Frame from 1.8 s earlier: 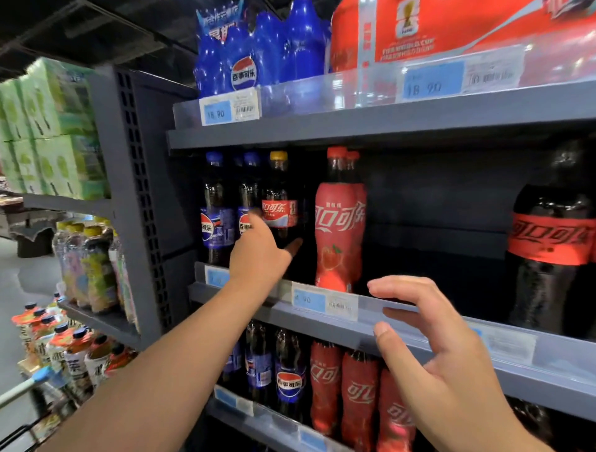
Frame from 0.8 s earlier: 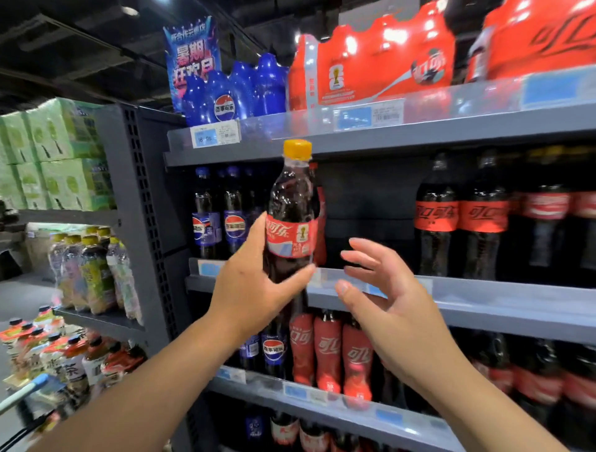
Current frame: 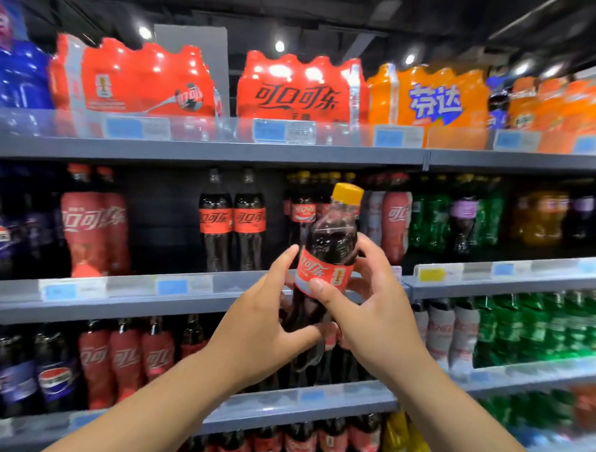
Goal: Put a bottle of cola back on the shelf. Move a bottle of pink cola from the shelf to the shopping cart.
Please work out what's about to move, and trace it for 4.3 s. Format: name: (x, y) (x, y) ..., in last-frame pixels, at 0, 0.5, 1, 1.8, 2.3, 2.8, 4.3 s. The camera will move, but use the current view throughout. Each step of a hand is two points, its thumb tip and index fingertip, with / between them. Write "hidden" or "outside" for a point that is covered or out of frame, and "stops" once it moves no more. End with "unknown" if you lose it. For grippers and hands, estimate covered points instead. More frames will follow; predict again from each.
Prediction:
cola bottle with yellow cap and red label: (323, 275) (390, 211) (374, 209) (343, 220) (358, 218) stops
pink cola bottle with red cap: (396, 219) (396, 219) (396, 219) (396, 219) (396, 219) (396, 219) (408, 218)
left hand: (330, 332)/(299, 243) (342, 261)/(326, 232) (314, 240)/(300, 237) (333, 255)/(313, 237) (314, 249)/(303, 240) (316, 253)/(307, 245) (379, 246)/(365, 218)
right hand: (311, 284)/(335, 233) (378, 224)/(399, 187) (368, 219)/(385, 187) (336, 237)/(349, 215) (356, 239)/(365, 228) (364, 232)/(369, 240) (403, 237)/(408, 207)

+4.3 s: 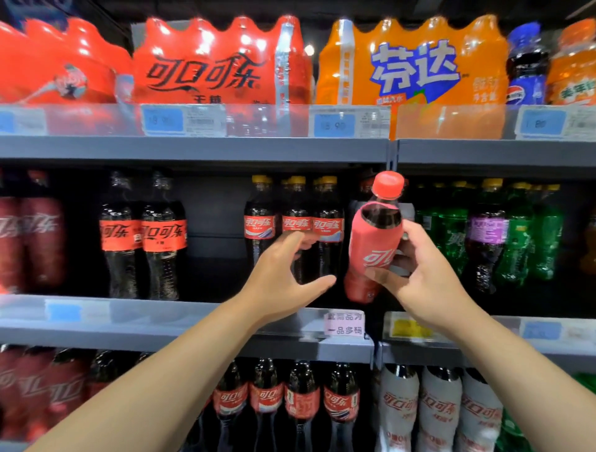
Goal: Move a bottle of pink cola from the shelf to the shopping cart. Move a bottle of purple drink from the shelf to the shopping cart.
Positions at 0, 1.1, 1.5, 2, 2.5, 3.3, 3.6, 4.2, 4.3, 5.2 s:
pink cola bottle with red cap: (374, 240) (35, 223) (51, 232) (52, 232) (61, 230) (48, 229) (48, 229) hidden hidden hidden
left hand: (333, 278)/(319, 237) outside outside outside (3, 275)/outside outside (38, 322)/(70, 264) outside/(490, 376) outside/(564, 376) (498, 273)/(473, 231)
right hand: (362, 269)/(375, 224) (12, 257)/(39, 210) (29, 246)/(53, 230) (22, 278)/(59, 259) (16, 278)/(70, 271) (0, 288)/(30, 256) (94, 335)/(128, 283) outside unknown

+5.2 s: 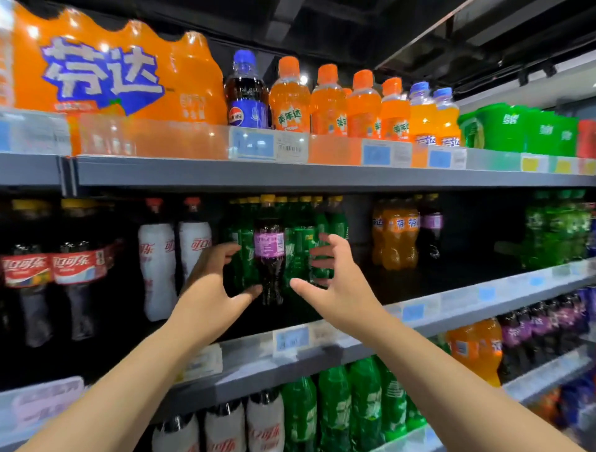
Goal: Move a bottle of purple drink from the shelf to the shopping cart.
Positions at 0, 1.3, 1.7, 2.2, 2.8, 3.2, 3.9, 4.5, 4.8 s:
purple Fanta bottle with yellow cap: (269, 250) (390, 246) (404, 243) (446, 237) (473, 227) (461, 224) (468, 225) (472, 225) (463, 225)
left hand: (259, 289)/(238, 248) (369, 263)/(357, 231) (390, 272)/(389, 234) (394, 273)/(393, 234) (455, 245)/(461, 215) (453, 253)/(461, 226) (452, 254)/(452, 227) stops
right hand: (288, 281)/(313, 238) (368, 257)/(377, 247) (404, 270)/(403, 241) (439, 261)/(446, 234) (468, 250)/(467, 228) (456, 248)/(454, 231) (460, 233)/(469, 221) (463, 233)/(474, 227) (457, 232)/(465, 226)

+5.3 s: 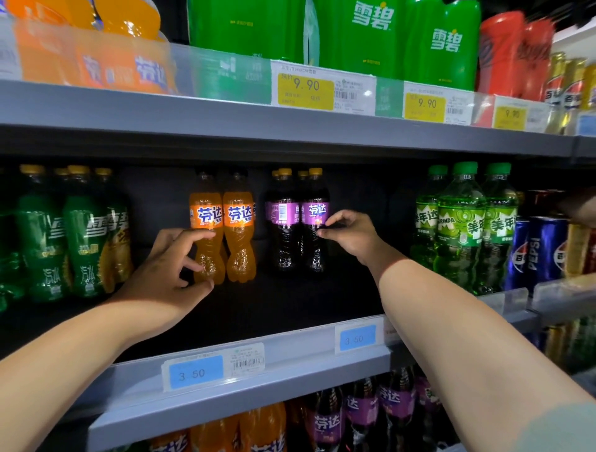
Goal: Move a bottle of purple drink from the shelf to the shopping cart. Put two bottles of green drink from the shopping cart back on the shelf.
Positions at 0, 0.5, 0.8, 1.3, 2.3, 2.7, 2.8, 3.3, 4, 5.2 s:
left hand: (214, 278)/(217, 230) (220, 283)/(223, 233) (221, 279)/(224, 234) (219, 271)/(222, 243) outside/(6, 321) outside outside unknown
right hand: (316, 233)/(326, 224) (314, 225)/(315, 214) (313, 228)/(315, 219) (316, 232)/(327, 226) (122, 342)/(118, 306) outside outside unknown

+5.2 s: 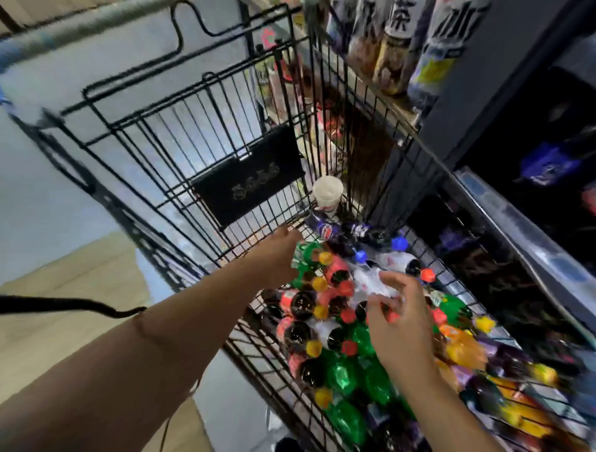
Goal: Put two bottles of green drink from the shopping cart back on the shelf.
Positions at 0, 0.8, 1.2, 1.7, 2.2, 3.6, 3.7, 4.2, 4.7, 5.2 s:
green Sprite bottle with yellow cap: (304, 277) (309, 271) (323, 257) (516, 298) hidden hidden hidden hidden hidden hidden
green Sprite bottle with yellow cap: (308, 254) (312, 244) (355, 230) hidden hidden hidden hidden hidden hidden hidden
left hand: (295, 270)/(301, 234) (316, 279)/(310, 240) (323, 276)/(327, 242) (545, 340)/(528, 255) unknown
right hand: (369, 293)/(378, 275) (317, 258)/(324, 241) (363, 234)/(369, 219) outside unknown

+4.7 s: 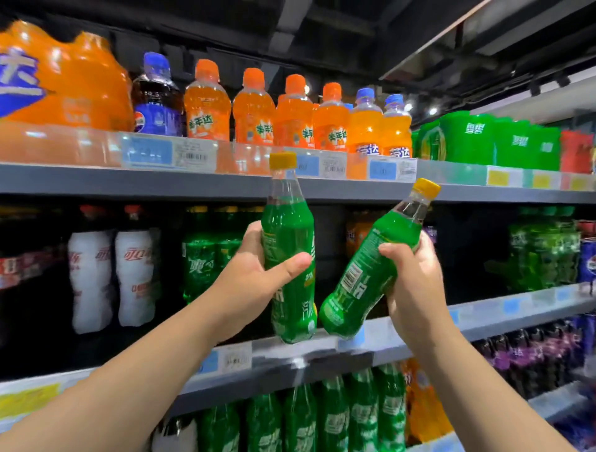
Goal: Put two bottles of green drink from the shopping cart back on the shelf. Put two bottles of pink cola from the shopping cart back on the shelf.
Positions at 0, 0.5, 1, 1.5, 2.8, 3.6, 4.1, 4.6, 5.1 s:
green Sprite bottle with yellow cap: (290, 250) (333, 271) (321, 264) (313, 262) (300, 259) (291, 255) (291, 255) hidden hidden
green Sprite bottle with yellow cap: (374, 264) (386, 255) (356, 264) (332, 259) (317, 256) (319, 252) (319, 252) hidden hidden
left hand: (308, 258)/(292, 230) (350, 282)/(328, 244) (326, 264)/(315, 240) (325, 269)/(304, 238) (305, 266)/(280, 232) (312, 266)/(300, 241) (235, 347)/(225, 295) unknown
right hand: (380, 248)/(382, 230) (377, 254)/(385, 230) (342, 251)/(349, 236) (326, 260)/(330, 245) (323, 272)/(327, 264) (327, 270)/(320, 252) (290, 317)/(270, 280) unknown

